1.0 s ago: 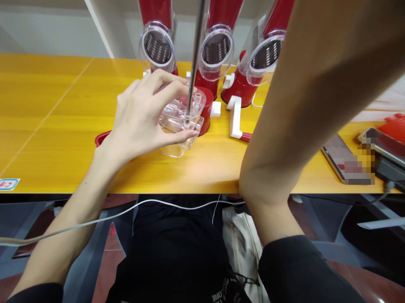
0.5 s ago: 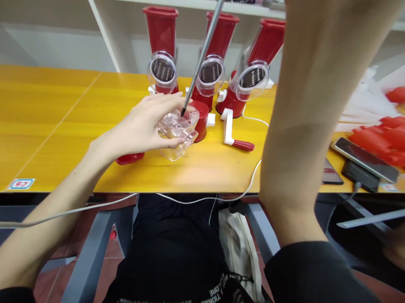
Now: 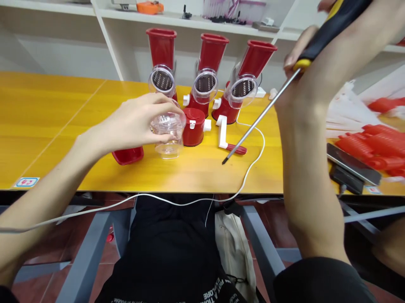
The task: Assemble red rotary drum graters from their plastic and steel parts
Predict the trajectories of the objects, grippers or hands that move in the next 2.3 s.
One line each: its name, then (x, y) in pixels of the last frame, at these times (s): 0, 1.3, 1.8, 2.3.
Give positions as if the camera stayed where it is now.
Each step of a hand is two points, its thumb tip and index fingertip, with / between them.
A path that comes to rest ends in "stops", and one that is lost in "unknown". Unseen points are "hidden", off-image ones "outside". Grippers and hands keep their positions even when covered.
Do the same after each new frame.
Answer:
clear plastic grater housing: (168, 131) (187, 136) stops
red hollow plastic food pusher: (128, 155) (128, 155) (137, 159) (134, 153)
left hand: (175, 139)/(185, 118) (139, 169)/(114, 127) (143, 168)/(136, 149) (145, 168)/(131, 137)

